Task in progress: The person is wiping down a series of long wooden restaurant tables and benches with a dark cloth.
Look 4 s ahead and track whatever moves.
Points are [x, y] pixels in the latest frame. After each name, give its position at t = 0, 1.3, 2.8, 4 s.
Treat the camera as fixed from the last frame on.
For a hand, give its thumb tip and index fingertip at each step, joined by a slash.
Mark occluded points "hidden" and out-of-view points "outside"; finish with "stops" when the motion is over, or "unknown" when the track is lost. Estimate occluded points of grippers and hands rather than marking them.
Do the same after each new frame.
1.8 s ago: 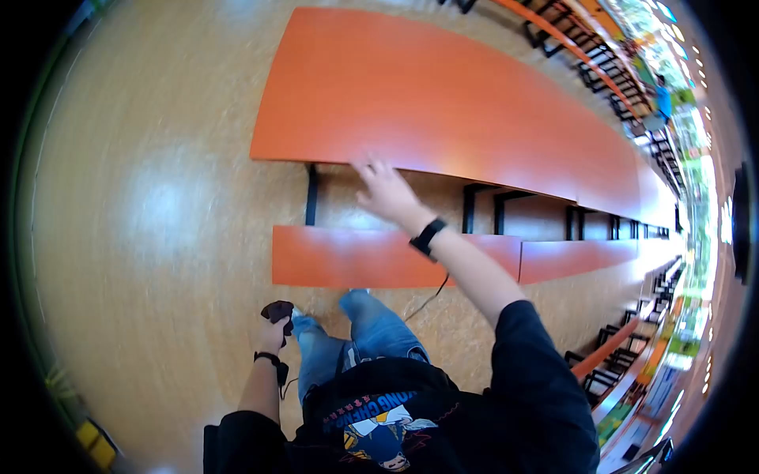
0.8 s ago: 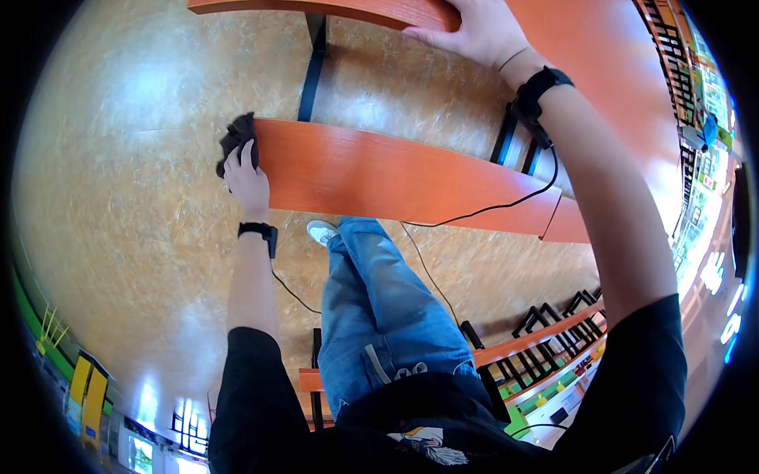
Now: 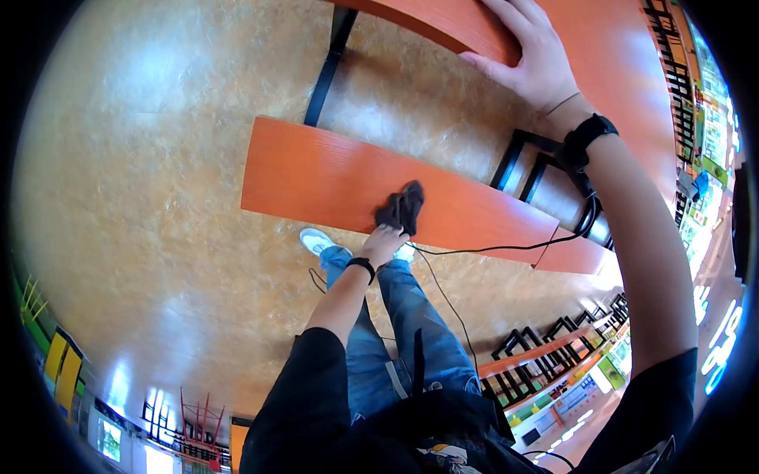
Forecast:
dark cleaning cloth: [401, 209] hidden [478, 219] [398, 165]

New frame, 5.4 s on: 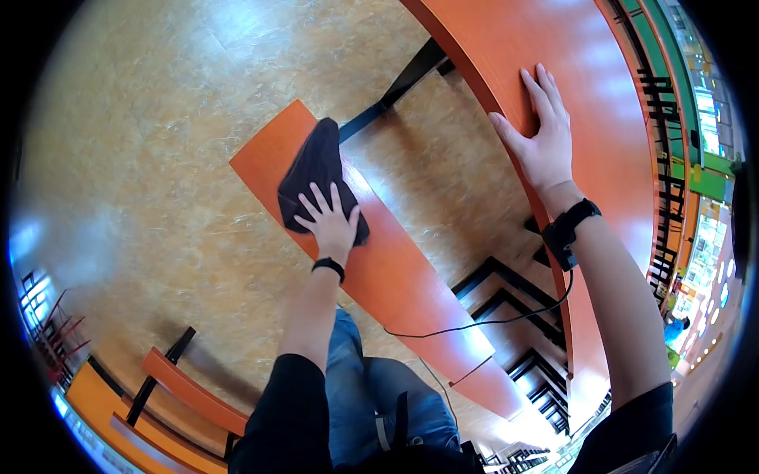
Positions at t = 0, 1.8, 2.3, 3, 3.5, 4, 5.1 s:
dark cleaning cloth: [320, 184] hidden [406, 286] [434, 297] [458, 348] [415, 306] [411, 297]

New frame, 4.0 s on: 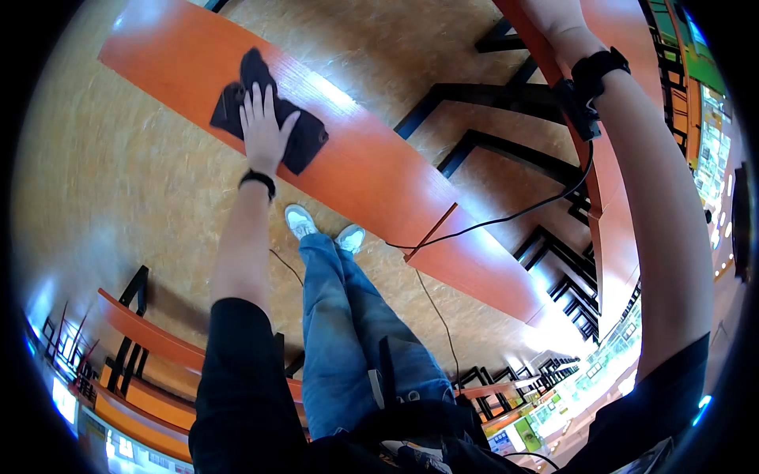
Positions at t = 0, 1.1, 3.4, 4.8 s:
dark cleaning cloth: [268, 116] [269, 111] [399, 186] [436, 258]
left hand: [296, 108]/[269, 81] [277, 102]/[244, 93] [413, 185]/[422, 168] [454, 274]/[454, 270]
right hand: outside outside [485, 71]/[539, 44] [594, 253]/[609, 235]

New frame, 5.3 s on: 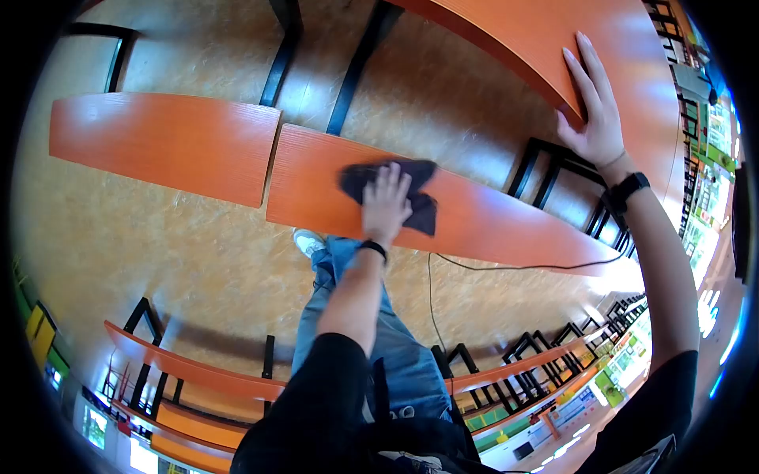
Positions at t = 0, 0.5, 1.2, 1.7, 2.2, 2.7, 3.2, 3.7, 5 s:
dark cleaning cloth: [389, 191] [309, 162] [456, 216] [333, 167] [383, 200] [472, 228] [430, 206] [498, 232] hidden
left hand: [406, 199]/[403, 171] [330, 139]/[306, 118] [471, 239]/[481, 214] [350, 149]/[325, 127] [415, 196]/[397, 174] [496, 233]/[493, 213] [455, 190]/[439, 176] [507, 240]/[509, 223] unknown
right hand: [565, 103]/[564, 47] [567, 110]/[572, 46] [558, 98]/[569, 45] [557, 103]/[563, 49] [558, 103]/[565, 51] [542, 78]/[561, 24] [527, 83]/[545, 29] [522, 86]/[540, 29] unknown

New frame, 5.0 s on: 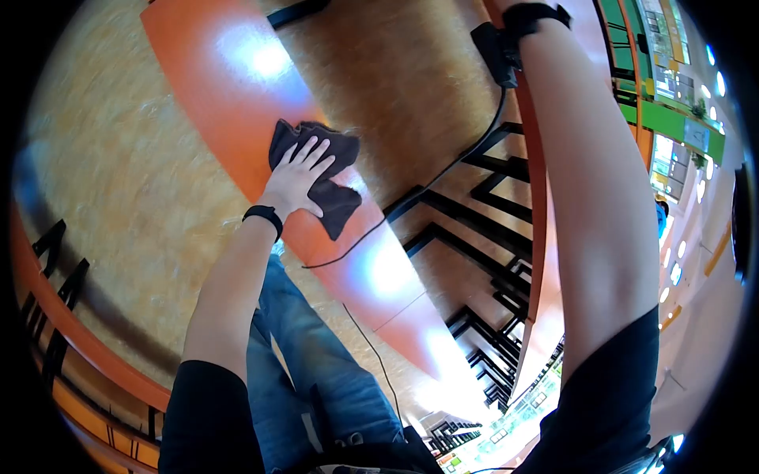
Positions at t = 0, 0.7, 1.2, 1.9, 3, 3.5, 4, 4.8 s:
dark cleaning cloth: hidden [302, 188] [356, 270] [351, 187] [387, 312] [382, 321] [389, 312] [401, 296]

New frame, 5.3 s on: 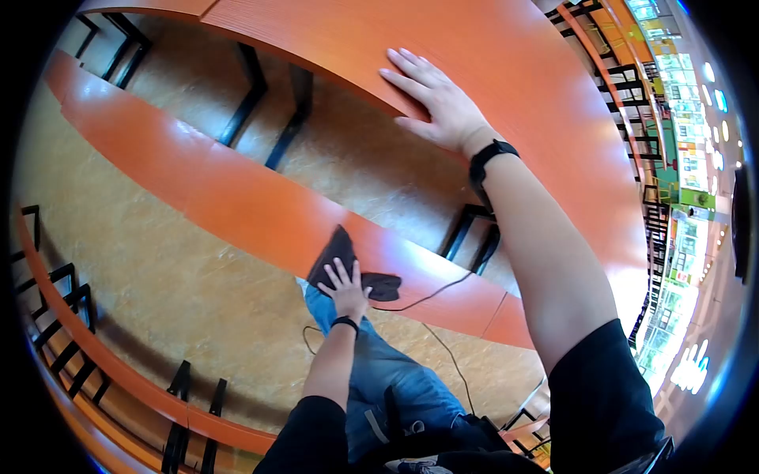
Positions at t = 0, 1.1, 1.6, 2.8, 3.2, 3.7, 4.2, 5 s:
dark cleaning cloth: [347, 269] [383, 287] [323, 237] [404, 286] [392, 253] [429, 296] [457, 298] [452, 275]
left hand: [369, 285]/[354, 257] [405, 296]/[395, 273] [344, 232]/[324, 209] [422, 285]/[409, 261] [419, 254]/[401, 238] [443, 296]/[434, 276] [475, 307]/[463, 287] [475, 267]/[464, 254]
right hand: [400, 113]/[384, 66] [401, 116]/[388, 64] [479, 168]/[461, 135] [462, 156]/[446, 130] [456, 144]/[446, 117] [531, 242]/[540, 213] [561, 250]/[574, 229] [557, 249]/[574, 224]

